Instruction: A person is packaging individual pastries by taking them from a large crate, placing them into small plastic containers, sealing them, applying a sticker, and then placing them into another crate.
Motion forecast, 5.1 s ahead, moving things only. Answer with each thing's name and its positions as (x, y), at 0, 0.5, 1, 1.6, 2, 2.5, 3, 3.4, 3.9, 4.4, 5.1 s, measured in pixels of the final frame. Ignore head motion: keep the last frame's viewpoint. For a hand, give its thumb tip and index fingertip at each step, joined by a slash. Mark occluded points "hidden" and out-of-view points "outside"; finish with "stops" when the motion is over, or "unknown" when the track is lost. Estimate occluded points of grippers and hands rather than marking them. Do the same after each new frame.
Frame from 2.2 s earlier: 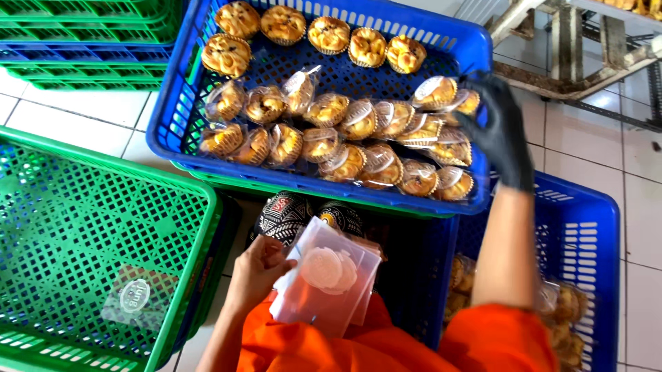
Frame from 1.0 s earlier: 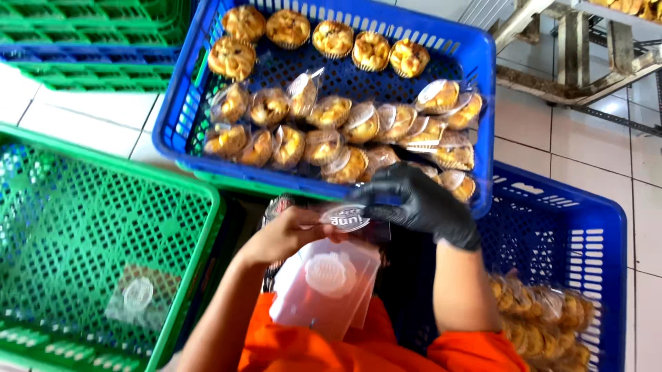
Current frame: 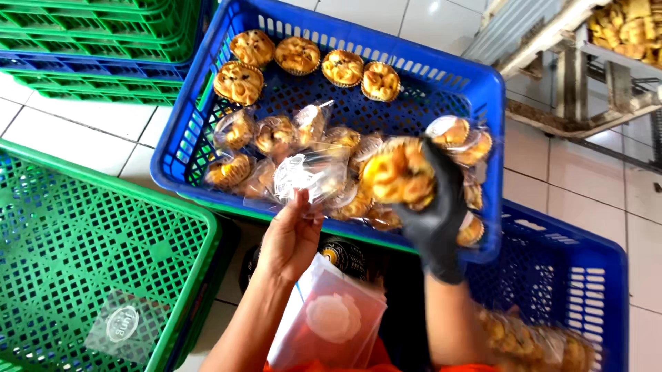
golden pastry in paper cup: (398, 174) (361, 228) (361, 248) (352, 237) (413, 123) (428, 120) stops
golden pastry in paper cup: (381, 82) (381, 82) (381, 82) (381, 82) (381, 82) (381, 82) (381, 82) (382, 81) (422, 82) (376, 266) (355, 262)
clear plastic bag with logo: (308, 178) (310, 191) (324, 204) (347, 216) (412, 121) (428, 117) stops
clear plastic bag with logo: hidden hidden hidden hidden (330, 316) (317, 303) (323, 305) (328, 310) (278, 252) (295, 214) (321, 228)
left hand: (297, 195)/(304, 194) (324, 223)/(327, 216) (350, 249)/(344, 225) (366, 264)/(361, 252) (325, 273)/(320, 256) (297, 308)/(283, 305) (286, 307)/(296, 291) (296, 311)/(297, 307) (264, 278)/(251, 287) (292, 236)/(289, 249) (349, 259)/(339, 245)
right hand: (390, 185)/(427, 145) (361, 238)/(379, 204) (357, 258)/(378, 227) (352, 257)/(355, 220) (415, 144)/(429, 117) (430, 144)/(439, 115) (429, 114)/(430, 102) (361, 101)/(412, 59) (403, 105)/(445, 60) (364, 278)/(403, 257) (340, 276)/(388, 260)

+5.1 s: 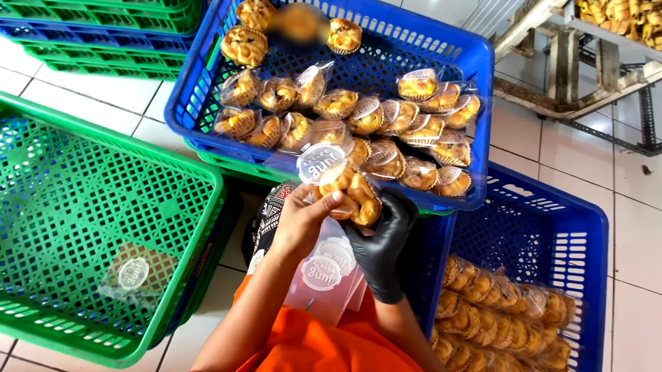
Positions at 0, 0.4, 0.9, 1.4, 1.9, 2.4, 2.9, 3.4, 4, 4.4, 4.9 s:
golden pastry in paper cup: (353, 196) (348, 189) (378, 106) (396, 79) stops
golden pastry in paper cup: (344, 36) (344, 36) (344, 36) (344, 36) (341, 41) (415, 66) (348, 207) (356, 204) (344, 189) (331, 176) (379, 68)
clear plastic bag with logo: (323, 166) (343, 177) (374, 104) (394, 76) stops
clear plastic bag with logo: hidden hidden (320, 270) (312, 265) (311, 257) (295, 159) (302, 162) (315, 173) (322, 165) (328, 165) (380, 66)
left hand: (347, 194)/(339, 187) (367, 202)/(354, 195) (332, 228)/(319, 214) (292, 258)/(296, 262) (289, 259)/(284, 258) (261, 168)/(252, 176) (275, 173)/(277, 183) (289, 177)/(290, 188) (359, 196)/(349, 179) (368, 197)/(357, 194) (309, 263)/(288, 251)
right hand: (340, 211)/(383, 192) (352, 197)/(367, 185) (417, 112)/(411, 98) (406, 85)/(392, 67) (314, 52)/(372, 25) (399, 87)/(451, 49) (333, 219)/(359, 186) (348, 219)/(369, 186) (330, 209)/(365, 185) (343, 187)/(346, 161) (388, 68)/(396, 66)

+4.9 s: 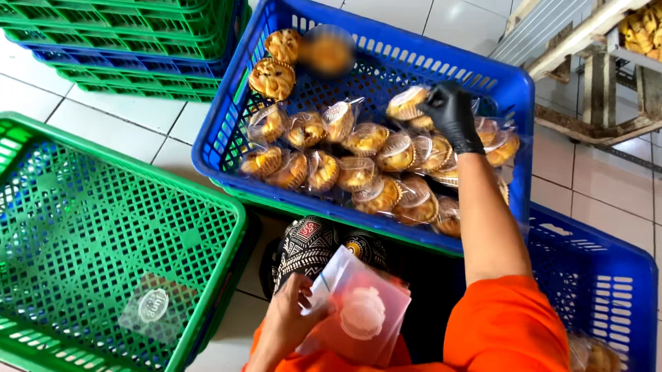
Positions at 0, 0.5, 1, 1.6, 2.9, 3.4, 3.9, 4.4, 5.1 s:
golden pastry in paper cup: (328, 53) (328, 53) (330, 53) (464, 223) (448, 270) (440, 258) (406, 272) (441, 267) (403, 265)
clear plastic bag with logo: (357, 313) (353, 307) (346, 300) (332, 306) (350, 220) (345, 225) (344, 230) (342, 225) (352, 232)
left hand: (332, 308)/(310, 293) (333, 313)/(319, 317) (314, 297)/(307, 305) (298, 304)/(307, 289) (339, 224)/(339, 227) (333, 229)/(340, 233) (339, 235)/(341, 239) (333, 232)/(335, 236) (346, 239)/(347, 248)
right hand: (419, 103)/(427, 102) (369, 35)/(381, 22) (320, 66)/(343, 44) (454, 241)/(481, 211) (424, 276)/(486, 262) (424, 261)/(474, 258) (396, 292)/(428, 256) (419, 276)/(473, 266) (388, 286)/(431, 261)

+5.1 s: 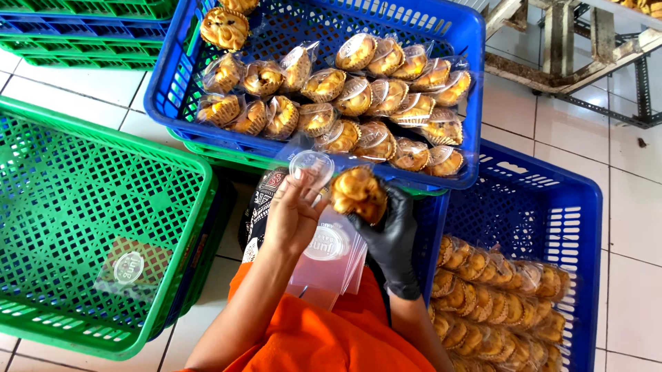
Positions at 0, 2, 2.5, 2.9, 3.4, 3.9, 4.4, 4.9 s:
golden pastry in paper cup: (359, 194) (339, 46) (339, 36) stops
golden pastry with dark chips: (224, 29) (224, 29) (218, 21) outside (396, 124) (364, 195) (356, 194) (356, 189)
clear plastic bag with logo: (311, 169) (338, 43) (338, 34) stops
clear plastic bag with logo: (323, 244) (311, 248) (296, 225) (282, 204) (262, 173) (296, 161) (315, 165) (313, 159)
left hand: (301, 171)/(303, 180) (283, 249)/(285, 256) unknown
right hand: (346, 213)/(383, 185) (337, 25)/(330, 23) (221, 38)/outside (219, 21)/outside (375, 157)/(420, 109) (360, 212)/(379, 185) (356, 210)/(366, 179) (353, 204)/(369, 177)

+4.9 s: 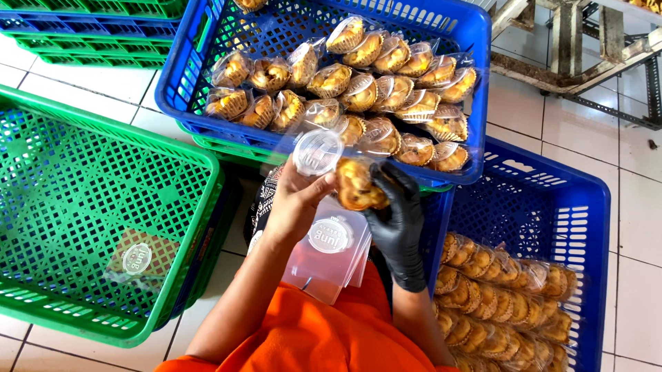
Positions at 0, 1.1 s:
golden pastry with dark chips: (360, 184) (326, 176)
clear plastic bag with logo: (318, 153) (325, 168)
left hand: (337, 173)/(323, 148) (347, 216)/(340, 200)
right hand: (356, 200)/(372, 172) (331, 198)/(337, 160)

